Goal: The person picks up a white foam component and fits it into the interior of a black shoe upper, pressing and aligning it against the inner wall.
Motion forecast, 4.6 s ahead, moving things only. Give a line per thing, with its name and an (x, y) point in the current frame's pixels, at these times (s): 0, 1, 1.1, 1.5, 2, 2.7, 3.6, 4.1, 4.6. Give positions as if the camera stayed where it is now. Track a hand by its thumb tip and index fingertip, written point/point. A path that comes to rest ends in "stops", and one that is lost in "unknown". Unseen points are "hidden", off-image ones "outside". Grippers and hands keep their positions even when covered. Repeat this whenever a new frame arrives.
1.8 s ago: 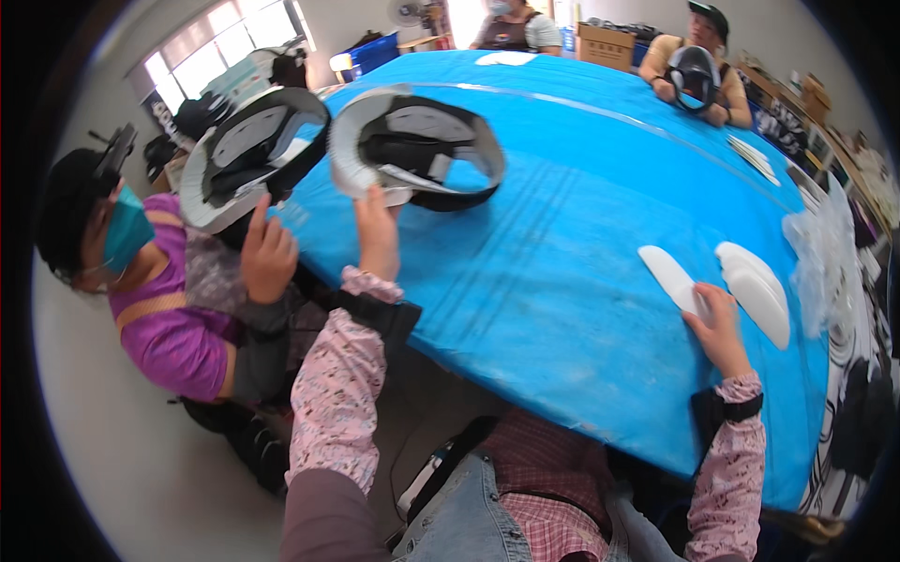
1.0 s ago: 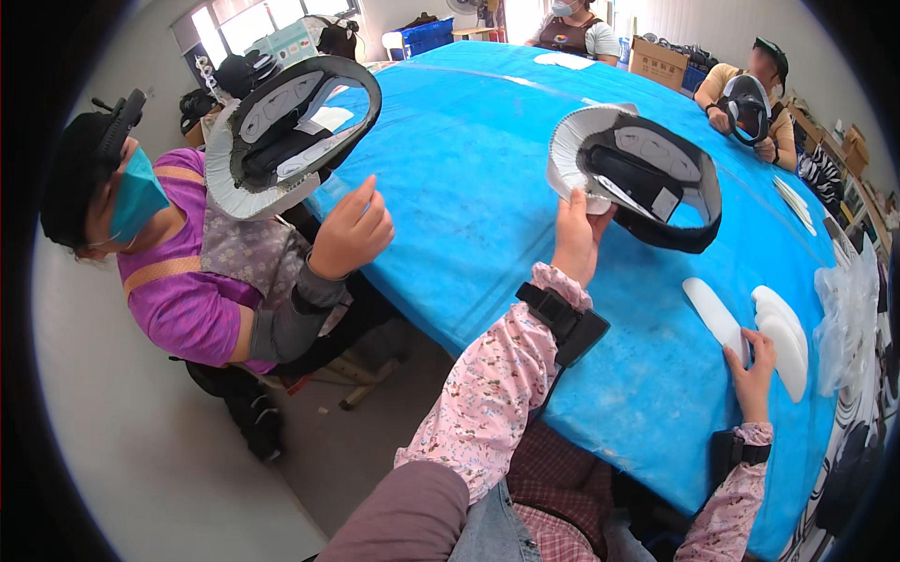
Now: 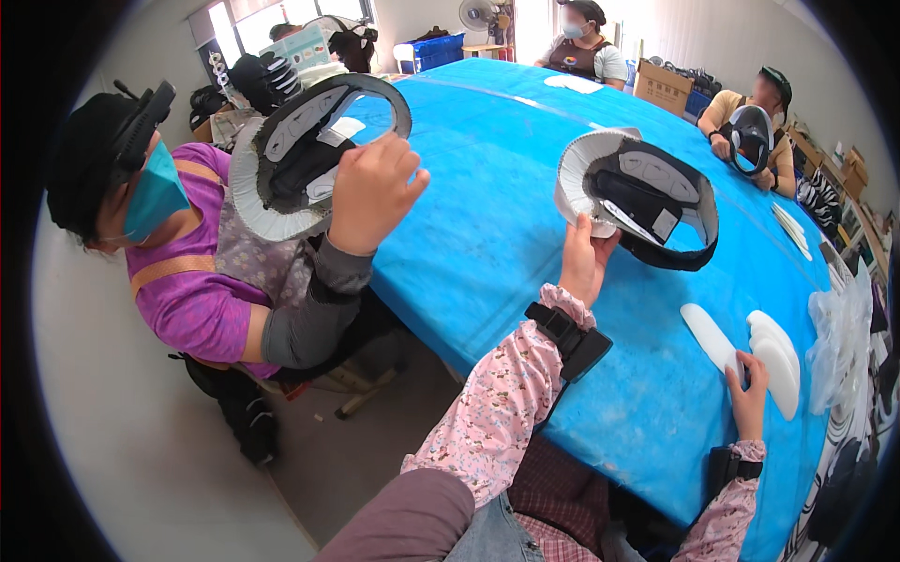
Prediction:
black shoe upper with grey lining: (637, 198) (639, 206) (642, 207) (639, 183) (688, 223) (654, 214) (648, 205) (667, 224) (651, 241)
left hand: (581, 209)/(593, 197) (593, 219)/(604, 209) (593, 218)/(605, 210) (579, 202)/(589, 195) (618, 228)/(617, 206) (590, 225)/(602, 217) (577, 215)/(591, 207) (593, 198)/(607, 195) (582, 197)/(597, 189)
right hand: (729, 369)/(740, 353) (742, 365)/(750, 356) (746, 365)/(750, 360) (733, 353)/(735, 349) (742, 360)/(744, 353) (751, 366)/(750, 364) (745, 367)/(746, 362) stops

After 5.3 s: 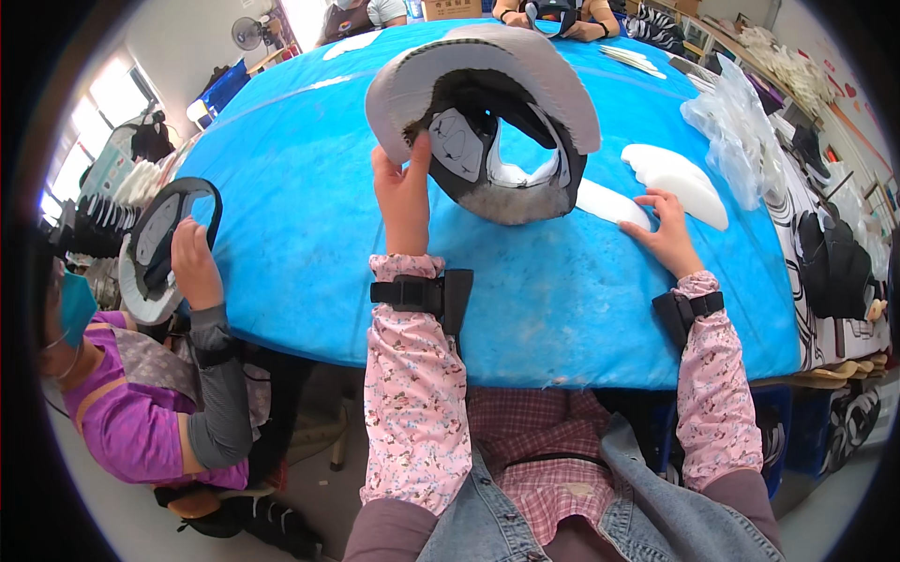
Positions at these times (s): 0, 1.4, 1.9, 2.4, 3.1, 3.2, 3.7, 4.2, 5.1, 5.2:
black shoe upper with grey lining: (487, 121) (493, 90) (584, 125) (579, 102) (596, 105) (615, 107) (565, 76) (531, 85) (497, 101) (497, 100)
white foam piece: (610, 205) (604, 181) (657, 244) (629, 239) (565, 256) (586, 254) (604, 161) (629, 221) (610, 199) (604, 206)
left hand: (417, 133)/(409, 126) (450, 115)/(409, 92) (512, 132)/(541, 111) (514, 136)/(539, 99) (546, 154)/(549, 105) (555, 149)/(577, 107) (555, 126)/(533, 87) (499, 122)/(493, 99) (439, 130)/(459, 105) (436, 128)/(464, 107)
right hand: (627, 220)/(641, 199) (647, 189)/(641, 198) (699, 211)/(708, 187) (683, 185)/(664, 172) (593, 226)/(588, 206) (607, 206)/(594, 194) (641, 138)/(621, 151) (650, 175)/(637, 188) (637, 196)/(632, 177) (633, 200)/(628, 186)

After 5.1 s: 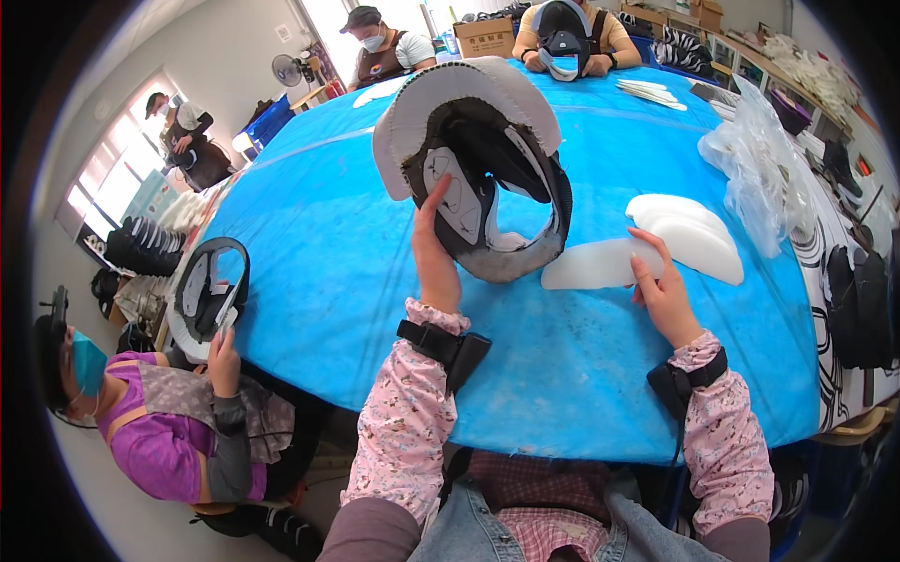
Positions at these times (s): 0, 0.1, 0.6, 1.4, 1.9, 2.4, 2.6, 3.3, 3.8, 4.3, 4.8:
black shoe upper with grey lining: (480, 169) (480, 167) (486, 167) (542, 162) (562, 159) (627, 168) (569, 150) (568, 160) (567, 164) (592, 171) (626, 189)
white foam piece: (602, 264) (598, 269) (595, 274) (711, 232) (521, 227) (494, 212) (521, 215) (510, 219) (507, 214) (505, 217) (508, 222)
left hand: (421, 206)/(445, 174) (419, 204)/(450, 176) (434, 205)/(456, 179) (521, 213)/(508, 171) (515, 233)/(511, 181) (540, 227)/(551, 210) (510, 212)/(531, 182) (525, 237)/(532, 199) (524, 231)/(525, 201) (478, 213)/(515, 196) (484, 212)/(525, 190)
right hand: (634, 257)/(632, 234) (632, 260)/(630, 242) (628, 267)/(627, 276) (745, 208)/(725, 214) (544, 206)/(536, 226) (565, 194)/(554, 237) (593, 174)/(598, 242) (542, 237)/(549, 251) (523, 229)/(537, 226) (534, 222)/(533, 247) (532, 230)/(530, 218)

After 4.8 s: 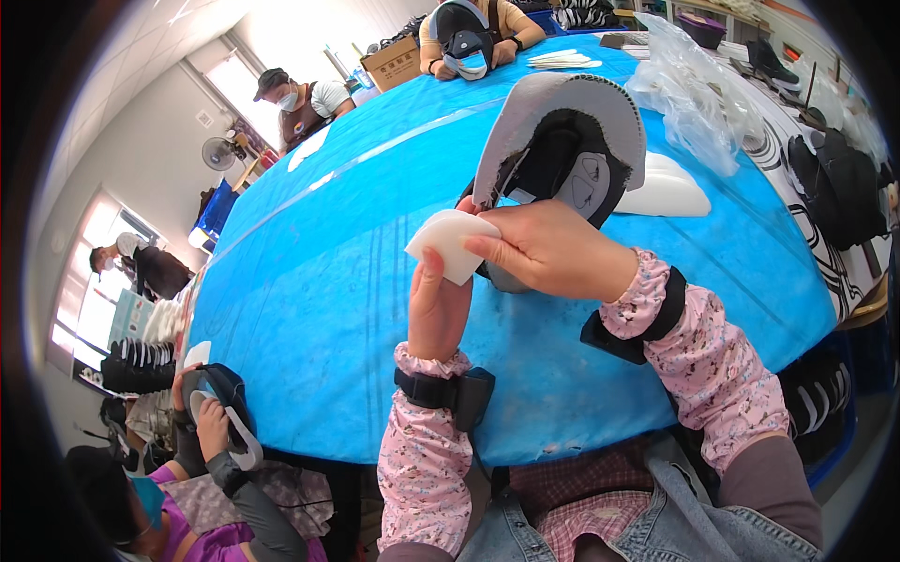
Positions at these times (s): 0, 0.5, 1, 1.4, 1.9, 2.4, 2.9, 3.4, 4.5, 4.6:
black shoe upper with grey lining: (557, 166) (556, 166) (561, 164) (562, 164) (560, 165) (564, 166) (574, 186) (547, 168) (576, 173) (576, 173)
white foam piece: (451, 242) (453, 241) (448, 238) (450, 240) (448, 240) (446, 287) (539, 244) (553, 237) (550, 250) (551, 251)
left hand: (423, 242)/(459, 203) (421, 241)/(461, 209) (414, 242)/(454, 209) (418, 242)/(455, 209) (415, 242)/(452, 210) (509, 252)/(491, 208) (505, 238)/(491, 237) (493, 239)/(488, 228) (508, 248)/(504, 252) (508, 247)/(504, 251)
right hand: (475, 242)/(472, 230) (476, 236)/(469, 228) (469, 242)/(487, 234) (467, 242)/(495, 241) (471, 236)/(489, 236) (475, 270)/(481, 264) (549, 233)/(573, 247) (560, 226)/(586, 242) (557, 238)/(577, 253) (556, 238)/(576, 253)

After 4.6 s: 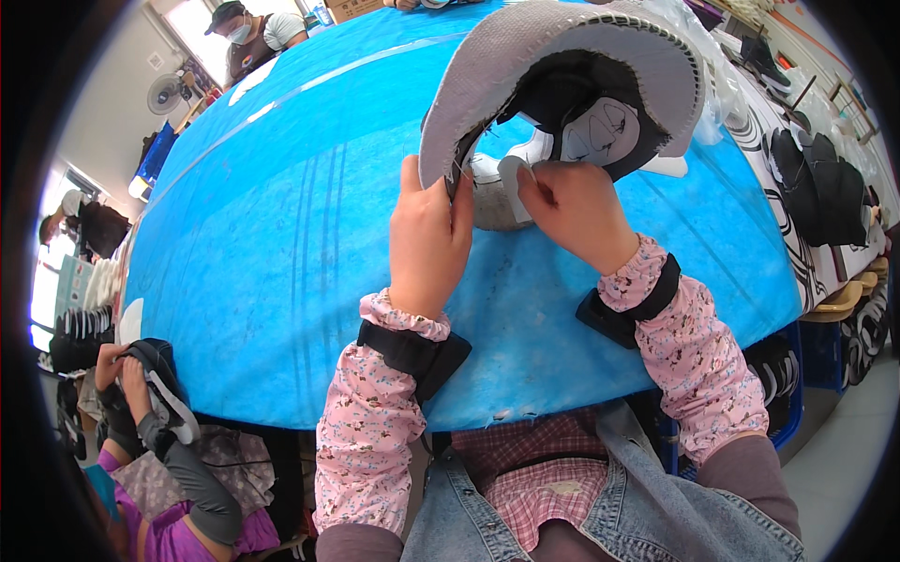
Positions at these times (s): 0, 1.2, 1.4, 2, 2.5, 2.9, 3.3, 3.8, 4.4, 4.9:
black shoe upper with grey lining: (555, 105) (593, 126) (570, 114) (566, 115) (575, 130) (576, 134) (574, 136) (558, 124) (427, 103) (390, 149)
white foam piece: (515, 187) (507, 186) (517, 193) (525, 188) (542, 192) (545, 193) (544, 192) (536, 187) (498, 183) (474, 190)
left hand: (467, 178)/(461, 183) (548, 253)/(573, 235) (501, 202)/(519, 148) (512, 194)/(524, 151) (522, 198)/(532, 152) (523, 198)/(533, 152) (521, 201)/(530, 155) (509, 189)/(513, 147) (487, 184)/(474, 144) (446, 181)/(436, 175)
right hand: (524, 173)/(543, 193) (517, 181)/(528, 190) (520, 181)/(530, 195) (531, 180)/(540, 189) (579, 182)/(588, 187) (577, 188)/(589, 194) (578, 186)/(577, 185) (584, 203)/(608, 204) (524, 158)/(529, 148) (520, 162)/(520, 138)

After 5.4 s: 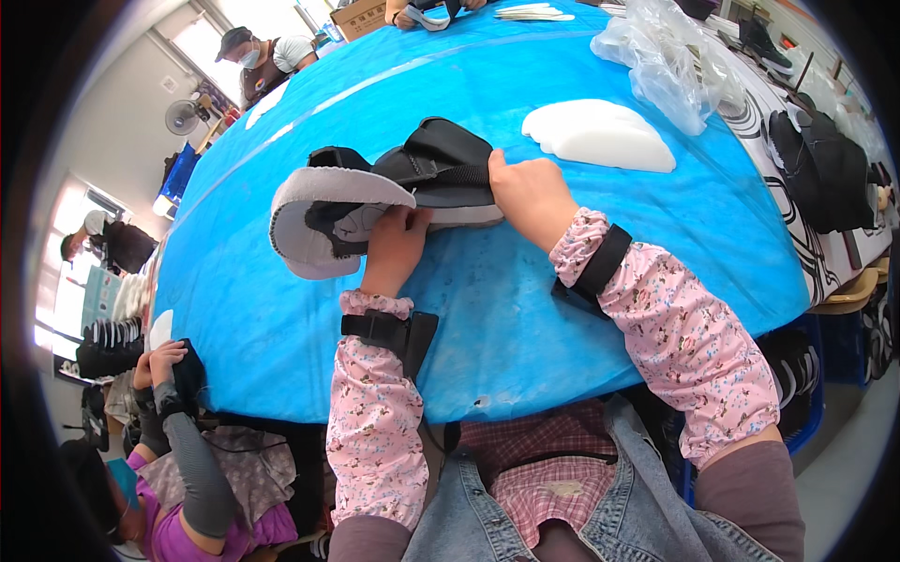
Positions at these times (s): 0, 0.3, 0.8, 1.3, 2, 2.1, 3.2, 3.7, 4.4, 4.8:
black shoe upper with grey lining: (387, 194) (384, 193) (380, 187) (383, 180) (483, 230) (489, 235) (508, 238) (532, 224) (619, 249) (575, 214)
left hand: (427, 204)/(416, 211) (427, 208)/(417, 210) (421, 199)/(411, 195) (485, 243)/(478, 196) (512, 293)/(509, 269) (518, 299)/(517, 271) (477, 235)/(469, 172) (461, 58)/(504, 110) (466, 55)/(580, 107) (407, 24)/(504, 90)
right hand: (505, 179)/(502, 150) (501, 179)/(500, 149) (493, 181)/(494, 149) (488, 174)/(494, 143) (523, 260)/(542, 244) (517, 264)/(540, 257) (551, 191)/(556, 147) (536, 45)/(555, 130) (778, 58)/(666, 189) (674, 36)/(608, 143)

